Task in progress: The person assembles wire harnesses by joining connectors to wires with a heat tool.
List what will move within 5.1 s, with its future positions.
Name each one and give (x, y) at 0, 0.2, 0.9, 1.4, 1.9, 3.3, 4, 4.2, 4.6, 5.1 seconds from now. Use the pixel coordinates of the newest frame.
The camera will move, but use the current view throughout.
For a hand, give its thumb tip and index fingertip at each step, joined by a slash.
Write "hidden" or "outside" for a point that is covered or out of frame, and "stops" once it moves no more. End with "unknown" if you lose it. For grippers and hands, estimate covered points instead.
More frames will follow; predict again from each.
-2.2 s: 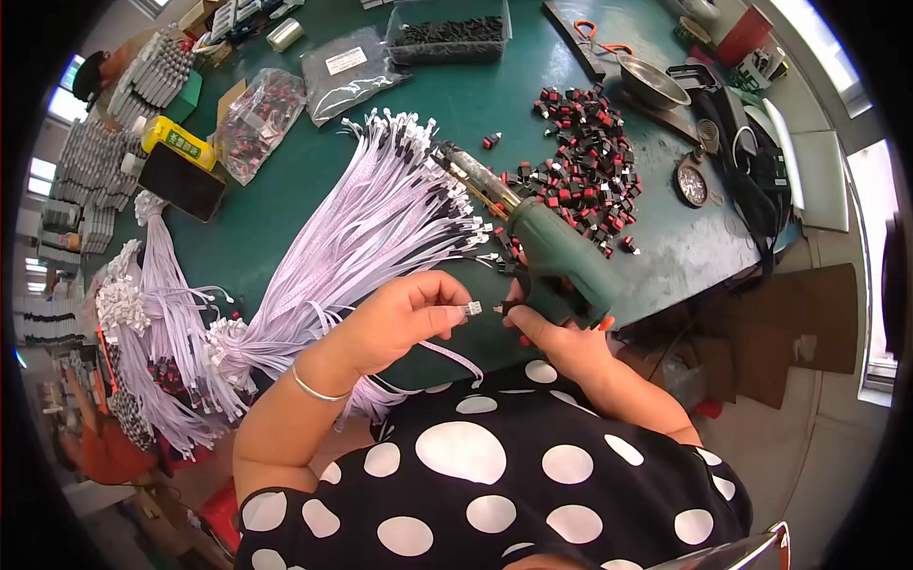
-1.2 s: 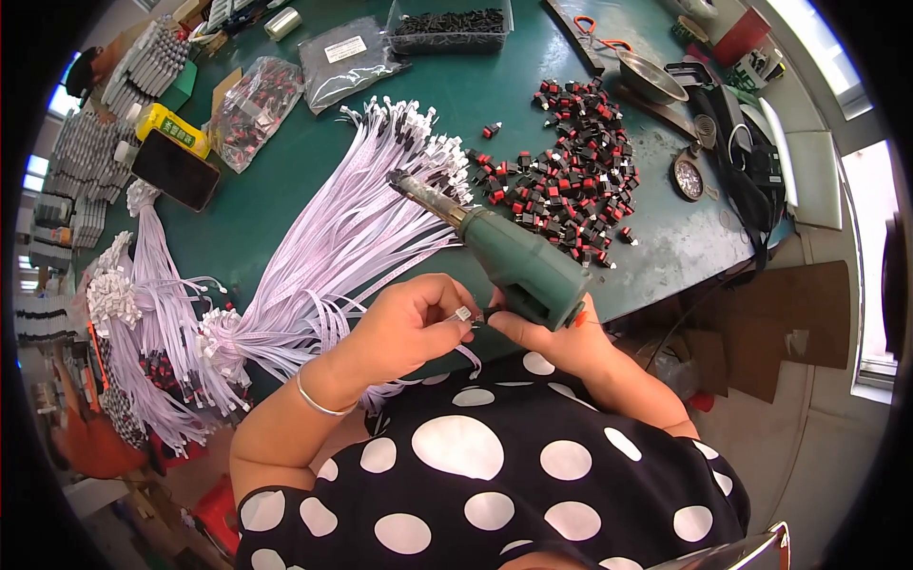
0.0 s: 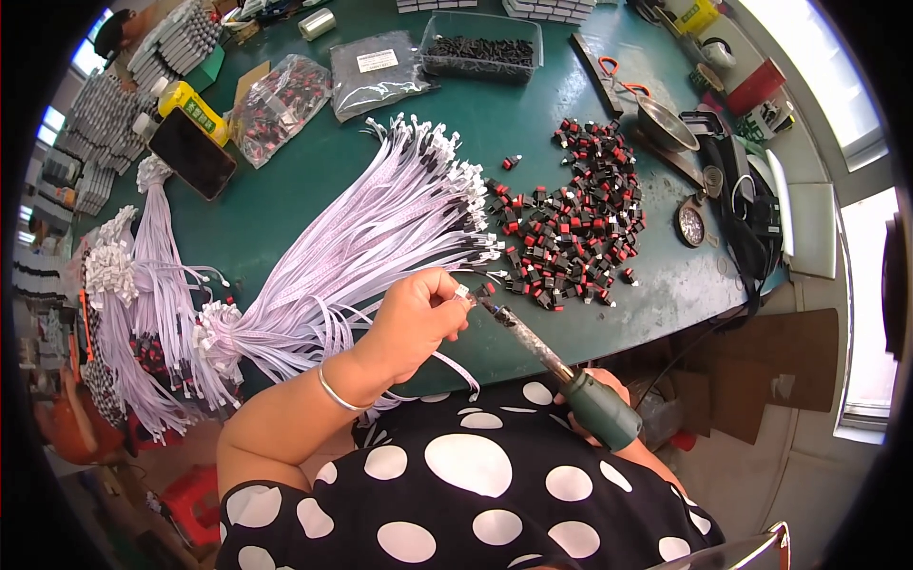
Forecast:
green soldering gun: (582, 392) (579, 390) (617, 316) (529, 261) (544, 255) (533, 248) (529, 251) (528, 251) (536, 255) (582, 399)
pale ribbon cable with white connector: (461, 294) (461, 294) (461, 311) (455, 329) (462, 323) (476, 316) (476, 318) (475, 318) (475, 312) (471, 298)
red and black push switch: (486, 289) (487, 290) (489, 311) (483, 328) (493, 323) (495, 315) (493, 316) (492, 316) (491, 313) (488, 293)
left hand: (466, 307)/(465, 305) (466, 307)/(466, 307) (467, 320)/(462, 320) (469, 341)/(466, 316) (457, 337)/(458, 323) (465, 331)/(467, 325) (468, 333)/(465, 327) (468, 331)/(465, 325) (469, 323)/(464, 318) (469, 304)/(462, 306)
right hand: (570, 408)/(568, 390) (564, 407)/(564, 390) (578, 368)/(571, 329) (492, 333)/(491, 307) (499, 329)/(502, 308) (500, 319)/(504, 310) unknown

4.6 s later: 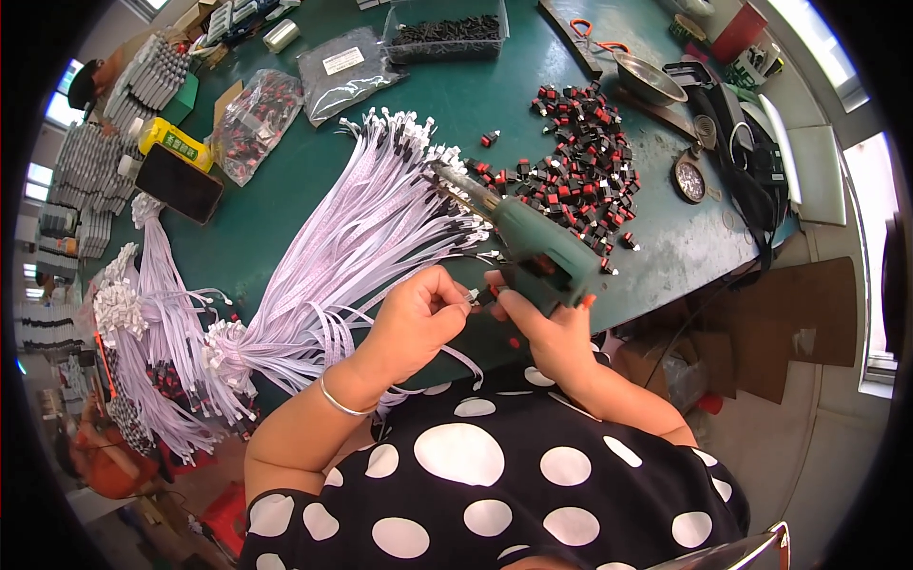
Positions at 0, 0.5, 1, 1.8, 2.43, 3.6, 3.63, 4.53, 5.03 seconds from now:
green soldering gun: (525, 231) (594, 374) (589, 370) (526, 233) (523, 235) (549, 235) (549, 235) (530, 259) (536, 255)
pale ribbon cable with white connector: (469, 298) (463, 284) (461, 284) (467, 292) (474, 294) (492, 296) (492, 296) (476, 313) (476, 316)
red and black push switch: (486, 296) (481, 276) (481, 275) (483, 290) (495, 294) (515, 296) (515, 296) (505, 314) (506, 314)
left hand: (465, 309)/(458, 305) (462, 290)/(455, 292) (462, 289)/(456, 293) (464, 298)/(459, 299) (471, 307)/(468, 306) (480, 306)/(478, 299) (480, 307)/(478, 299) (484, 313)/(477, 307) (480, 322)/(479, 316)
right hand: (507, 299)/(506, 279) (592, 366)/(580, 384) (565, 393)/(578, 357) (501, 312)/(510, 262) (496, 310)/(511, 264) (515, 303)/(521, 280) (513, 304)/(521, 280) (512, 324)/(538, 266) (511, 323)/(524, 284)

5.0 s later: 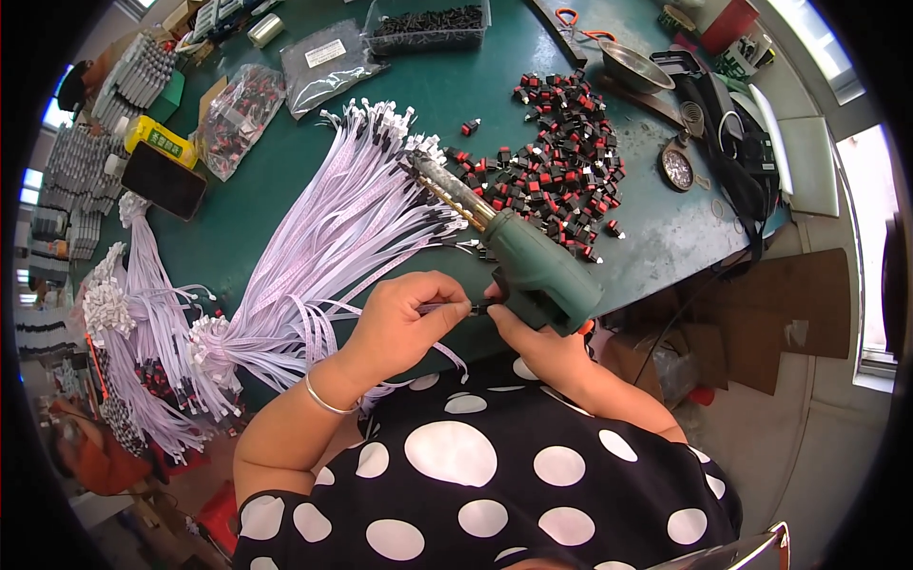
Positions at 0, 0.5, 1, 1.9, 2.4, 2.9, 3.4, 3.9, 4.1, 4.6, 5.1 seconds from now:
green soldering gun: (516, 244) (522, 248) (598, 225) (616, 220) (565, 220) (559, 256) (522, 298) (551, 284) (536, 301) (518, 286) (551, 246)
pale ribbon cable with white connector: hidden hidden hidden (460, 287) (436, 304) (432, 315) (445, 319) (446, 329) (443, 330) (441, 322) (411, 291)
red and black push switch: hidden hidden hidden (553, 297) (505, 296) (494, 312) (469, 317) (477, 317) (473, 321) (471, 316) (447, 289)
left hand: (461, 312)/(459, 306) (460, 313)/(459, 308) (340, 455)/(365, 404) (426, 289)/(429, 282) (425, 321)/(449, 303) (436, 328)/(435, 322) (452, 330)/(451, 320) (445, 340)/(446, 333) (445, 341)/(446, 335) (451, 327)/(438, 325) (427, 293)/(417, 298)
right hand: (492, 313)/(504, 273) (505, 309)/(520, 269) (631, 252)/(629, 219) (565, 304)/(579, 238) (514, 307)/(522, 240) (508, 323)/(516, 255) (484, 327)/(476, 298) (487, 323)/(486, 292) (485, 326)/(480, 302) (481, 324)/(477, 295) (498, 308)/(502, 250)

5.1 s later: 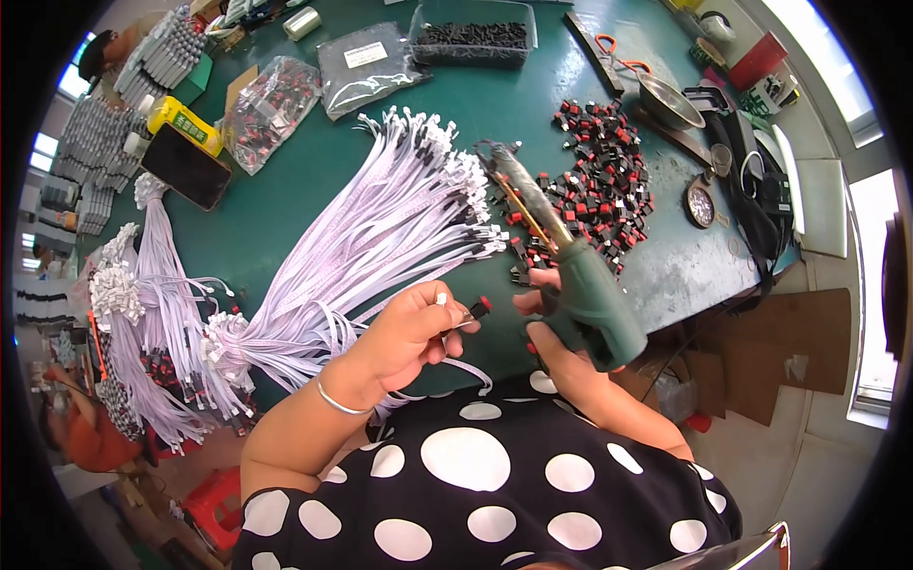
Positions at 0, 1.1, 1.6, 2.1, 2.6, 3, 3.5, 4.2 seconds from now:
green soldering gun: (583, 274) (598, 386) (589, 387) (642, 362) (536, 247) (550, 241) (549, 253) (553, 249)
pale ribbon cable with white connector: (444, 306) (451, 299) (454, 298) (459, 303) (469, 321) (459, 320) (470, 323) (471, 323)
red and black push switch: (479, 308) (485, 292) (487, 293) (489, 299) (500, 320) stops
left hand: (459, 310)/(449, 314) (469, 307)/(463, 308) (468, 310)/(462, 312) (472, 315)/(464, 315) (481, 348)/(474, 328) (475, 337)/(464, 325) (476, 337)/(468, 328) (472, 337)/(476, 322)
right hand: (528, 330)/(537, 274) (600, 401)/(588, 395) (570, 399)/(581, 368) (605, 392)/(593, 334) (505, 331)/(507, 295) (514, 324)/(515, 301) (508, 333)/(512, 303) (517, 328)/(519, 302)

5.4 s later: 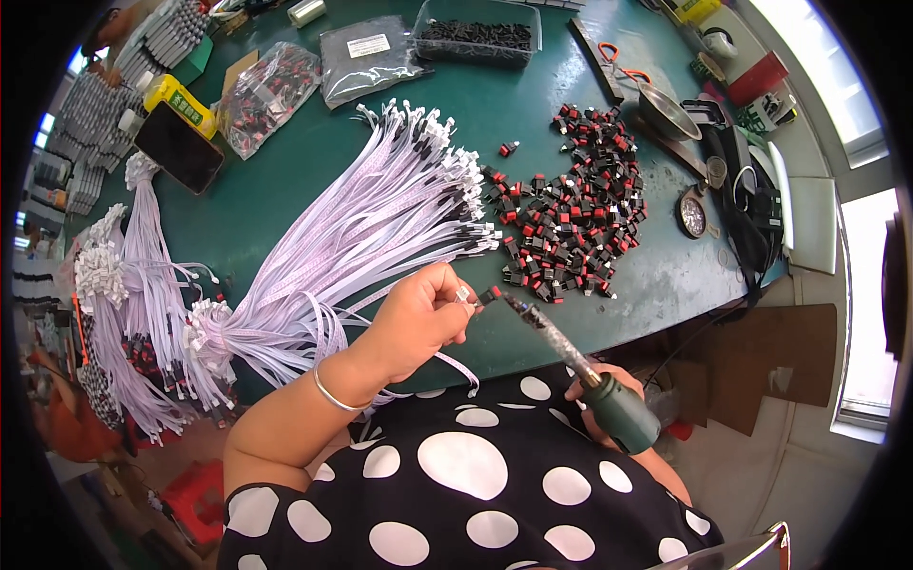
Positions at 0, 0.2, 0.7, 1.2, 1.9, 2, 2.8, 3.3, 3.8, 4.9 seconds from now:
green soldering gun: (608, 396) (589, 394) (582, 393) (550, 268) (562, 266) (559, 268) (738, 293) (586, 290) (723, 285) (586, 282)
pale ribbon cable with white connector: (462, 296) (462, 296) (462, 296) (467, 329) (487, 325) (487, 327) (394, 399) hidden hidden hidden
pale ribbon cable with white connector: hidden hidden hidden hidden hidden hidden hidden hidden (454, 244) (463, 335)
red and black push switch: (491, 295) (489, 293) (489, 294) (496, 329) (516, 326) (516, 326) (404, 429) hidden hidden hidden
red and black push switch: hidden hidden hidden hidden hidden hidden hidden hidden (651, 311) (528, 337)
left hand: (469, 309)/(460, 306) (469, 310)/(461, 304) (468, 311)/(462, 304) (473, 340)/(465, 333) (474, 338)/(473, 323) (477, 339)/(475, 325) (381, 419)/(381, 394) (352, 422)/(371, 375) (443, 260)/(441, 249) (473, 347)/(467, 347)
right hand: (585, 397)/(584, 365) (570, 417)/(575, 381) (555, 413)/(567, 381) (511, 337)/(527, 300) (518, 326)/(521, 317) (515, 329)/(519, 317) (680, 314)/(676, 299) (620, 299)/(617, 276) (654, 320)/(679, 285) (532, 356)/(548, 291)

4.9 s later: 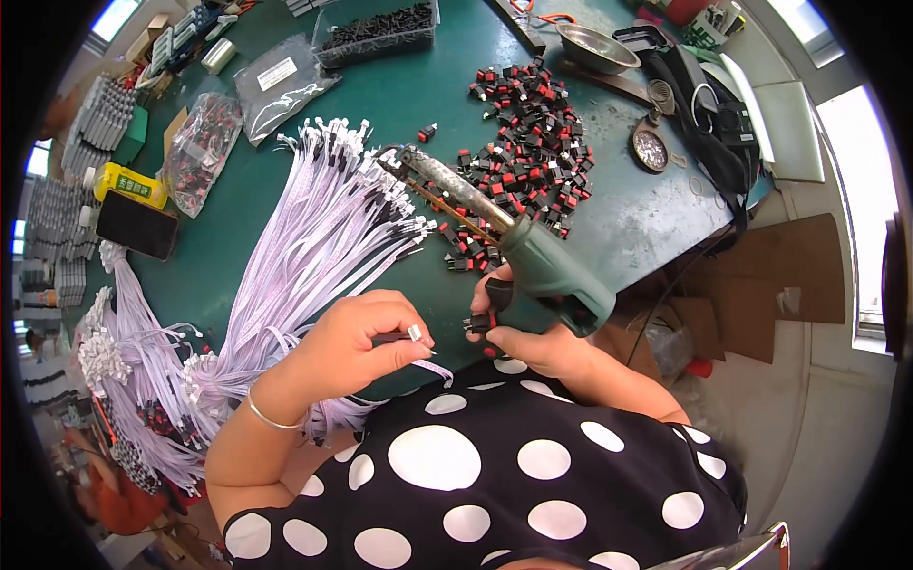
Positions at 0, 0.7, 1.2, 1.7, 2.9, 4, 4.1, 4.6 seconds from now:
green soldering gun: (532, 252) (482, 263) (477, 258) (477, 252) (570, 358) (477, 213) (473, 214) (490, 219)
pale ribbon cable with white connector: (411, 336) (409, 337) (399, 338) (401, 324) (392, 295) (398, 302) (399, 302) (407, 314)
red and black push switch: (481, 323) (453, 331) (452, 325) (449, 319) (440, 278) (443, 298) stops
left hand: (423, 347)/(419, 347) (421, 352)/(420, 343) (425, 347)/(426, 345) (430, 332)/(424, 334) (419, 302)/(413, 304) (422, 325)/(412, 299) (423, 322)/(408, 284) (423, 323)/(397, 269)
right hand: (491, 342)/(492, 271) (463, 337)/(457, 312) (462, 331)/(456, 306) (463, 326)/(457, 299) (551, 392)/(550, 345) (447, 294)/(450, 280) (445, 296)/(449, 281) (461, 301)/(465, 270)

